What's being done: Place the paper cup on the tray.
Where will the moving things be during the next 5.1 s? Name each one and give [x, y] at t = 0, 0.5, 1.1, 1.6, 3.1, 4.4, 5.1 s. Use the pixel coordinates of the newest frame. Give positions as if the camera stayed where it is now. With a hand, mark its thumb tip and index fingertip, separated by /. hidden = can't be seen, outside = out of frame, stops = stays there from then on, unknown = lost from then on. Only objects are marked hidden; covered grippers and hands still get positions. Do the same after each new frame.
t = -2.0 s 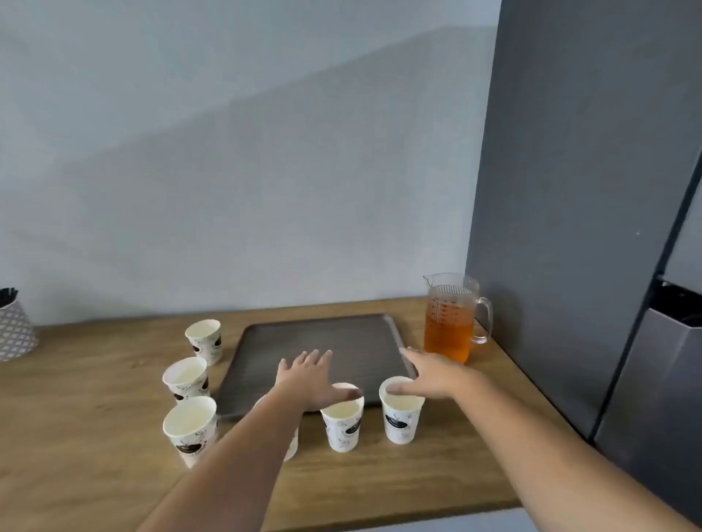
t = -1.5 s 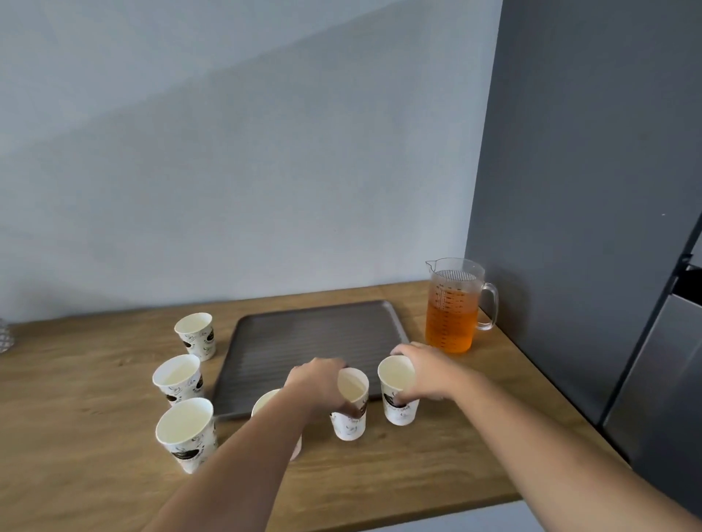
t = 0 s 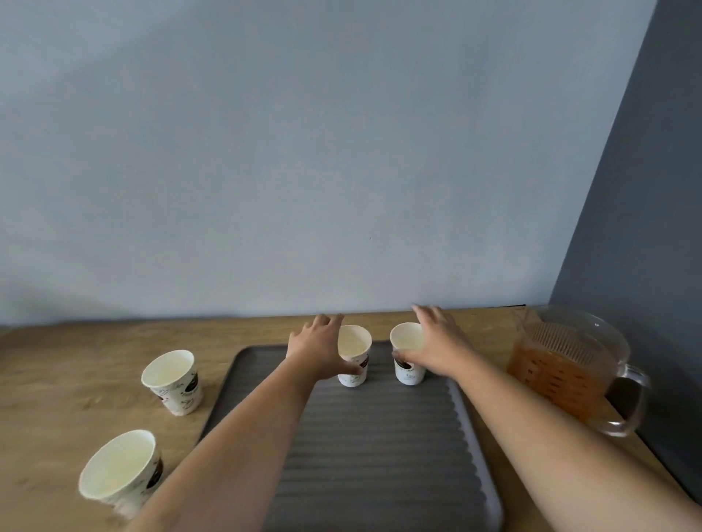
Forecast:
white printed paper cup: outside outside outside [267, 475] [277, 362] stops
white printed paper cup: outside outside outside [157, 523] [244, 428] stops
white printed paper cup: [124, 474] [124, 474] [124, 474] [124, 474] [124, 474] [94, 454] [328, 444]
white printed paper cup: [173, 382] [173, 382] [173, 382] [173, 382] [173, 382] [183, 347] [410, 407]
left hand: [362, 369]/[341, 311] [202, 452]/[184, 372] outside/[139, 530] outside/[173, 450] [172, 467]/[147, 379] [113, 466]/[100, 396] [347, 460]/[326, 384]
right hand: [390, 351]/[413, 301] [255, 450]/[279, 376] outside [239, 507]/[248, 418] [195, 375]/[215, 325] [169, 358]/[191, 296] [394, 417]/[410, 347]

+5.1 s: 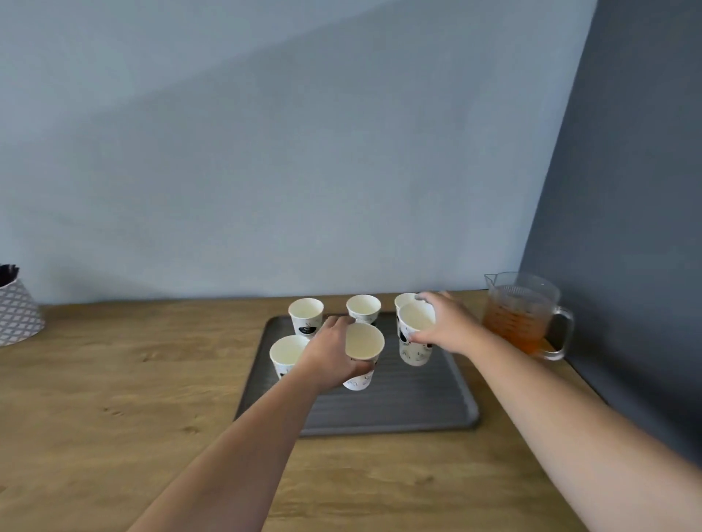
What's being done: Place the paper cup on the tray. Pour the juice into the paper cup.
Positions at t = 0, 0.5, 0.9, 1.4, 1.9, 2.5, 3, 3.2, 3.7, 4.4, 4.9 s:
white printed paper cup: [416, 333] [411, 365] [415, 364] [418, 357] stops
clear measuring jug of juice: [520, 315] [520, 315] [520, 315] [520, 315] [520, 315] [524, 322] [503, 298] [493, 303] [480, 302] [471, 299] [477, 300]
left hand: [376, 362]/[357, 319] [380, 367]/[352, 335] [377, 378]/[349, 324] [439, 351]/[418, 300] [518, 337]/[482, 300] [525, 334]/[493, 304] [443, 300]/[417, 269] [422, 313]/[398, 281] [422, 312]/[402, 288] stops
right hand: [405, 338]/[414, 296] [405, 376]/[407, 332] [403, 364]/[414, 322] [501, 316]/[507, 300] [563, 311]/[561, 313] [563, 305]/[562, 321] [534, 261]/[532, 272] [516, 264]/[515, 279] [492, 266]/[496, 280] [473, 264]/[482, 276] [475, 268]/[489, 274]

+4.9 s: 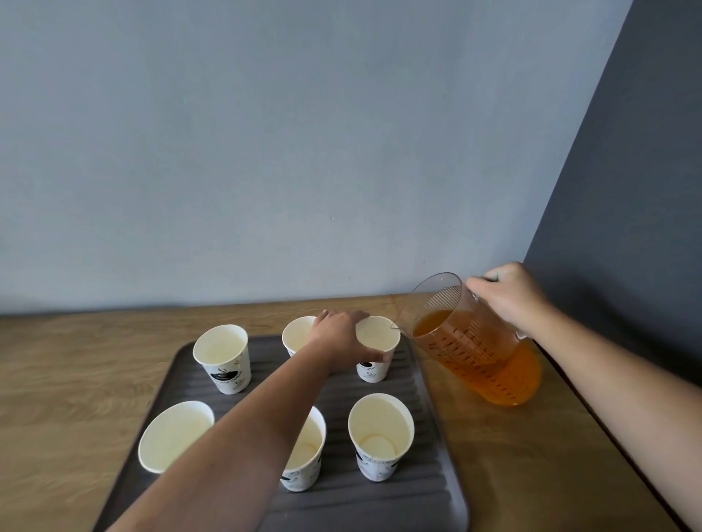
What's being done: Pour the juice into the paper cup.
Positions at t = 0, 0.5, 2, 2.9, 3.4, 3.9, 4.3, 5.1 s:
clear measuring jug of juice: [472, 341] [475, 338] [476, 333] [479, 331] [478, 331] [483, 331] [483, 329] [477, 331]
right hand: [469, 285]/[491, 299] [467, 280]/[494, 293] [461, 275]/[493, 285] [464, 273]/[495, 284] [462, 272]/[495, 280] [463, 273]/[500, 280] [464, 273]/[499, 277] [456, 273]/[493, 280]

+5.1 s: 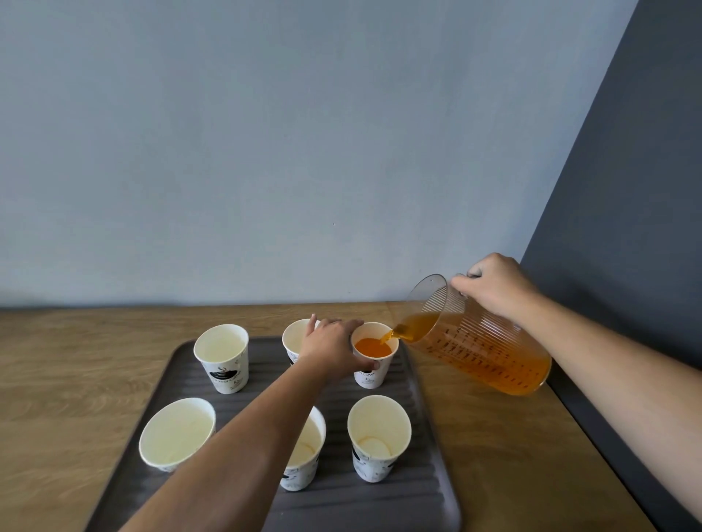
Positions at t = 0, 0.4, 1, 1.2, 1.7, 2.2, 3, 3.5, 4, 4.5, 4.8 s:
clear measuring jug of juice: [473, 338] [467, 341] [481, 355] [501, 389] [508, 436] [500, 432] [509, 427] [510, 426] [511, 424] [512, 426] [508, 429]
left hand: [378, 358]/[363, 317] [378, 359]/[363, 317] [375, 368]/[357, 314] [373, 410]/[358, 345] [387, 467]/[372, 385] stops
right hand: [454, 282]/[489, 289] [459, 285]/[485, 296] [495, 286]/[512, 321] [507, 311]/[532, 341] [500, 350]/[530, 392] [474, 347]/[524, 378] [475, 346]/[530, 368] [474, 342]/[529, 366] [472, 343]/[530, 360] [471, 343]/[531, 362] [476, 343]/[531, 370]

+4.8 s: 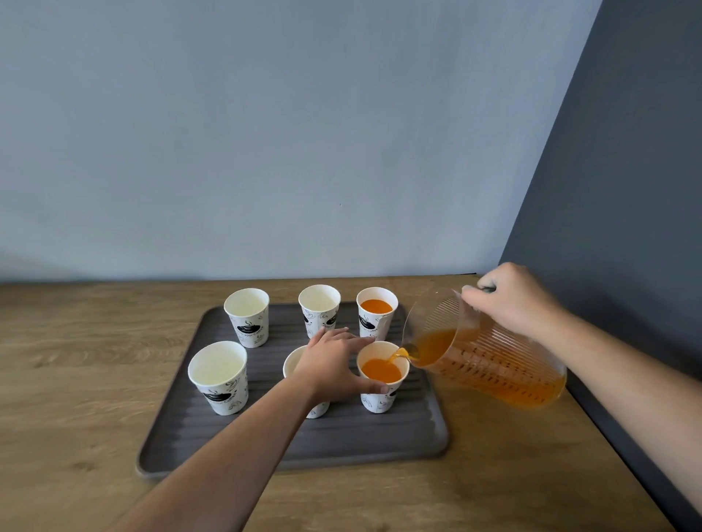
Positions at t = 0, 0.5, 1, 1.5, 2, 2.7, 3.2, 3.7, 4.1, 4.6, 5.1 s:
white printed paper cup: [310, 385] [310, 385] [315, 381] [320, 371] [323, 373] [320, 376] [320, 376] [320, 377] [321, 377] [319, 377] [314, 381]
clear measuring jug of juice: [482, 351] [480, 341] [444, 332] [428, 330] [429, 330] [427, 331] [429, 330] [427, 332] [425, 331] [424, 327] [439, 319]
left hand: [388, 386]/[375, 332] [374, 378]/[350, 307] [332, 397]/[309, 334] [335, 379]/[315, 327] [339, 381]/[320, 328] [338, 385]/[314, 332] [339, 386]/[315, 332] [339, 387]/[314, 335] [339, 385]/[314, 334] [337, 381]/[310, 335] [333, 393]/[306, 336]
right hand: [458, 288]/[499, 303] [480, 272]/[508, 289] [429, 262]/[468, 279] [405, 265]/[438, 278] [397, 263]/[433, 277] [393, 266]/[429, 280] [391, 267]/[425, 282] [390, 269]/[423, 283] [391, 270]/[424, 281] [418, 255]/[444, 274] [440, 248]/[458, 272]

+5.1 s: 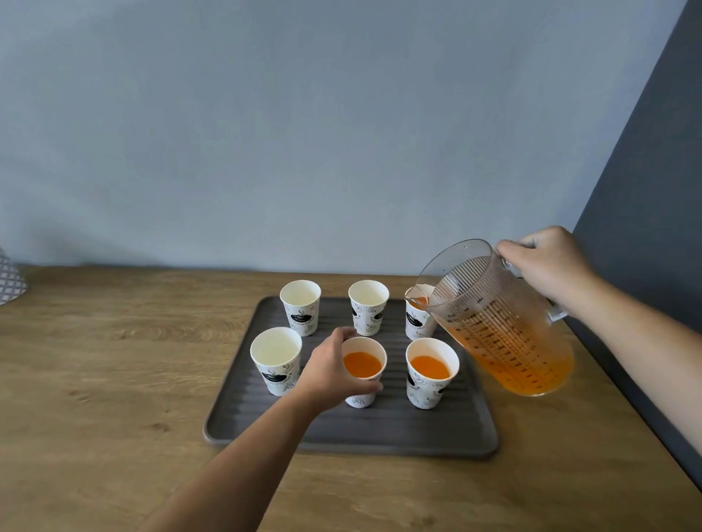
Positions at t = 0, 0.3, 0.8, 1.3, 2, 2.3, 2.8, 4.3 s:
clear measuring jug of juice: [496, 318] [494, 308] [490, 297] [469, 277] [460, 270] stops
left hand: [383, 384]/[357, 328] [386, 334]/[355, 284] [382, 317]/[359, 280] [385, 305]/[366, 274] [384, 306]/[364, 276] [386, 307]/[365, 275] [385, 309]/[362, 276] [388, 303]/[364, 276]
right hand: [499, 247]/[518, 272] [500, 241]/[519, 263] [489, 240]/[519, 251] [455, 222]/[482, 227] [430, 221]/[453, 224] [426, 221]/[448, 226] [426, 221]/[447, 229] [451, 214]/[474, 214]

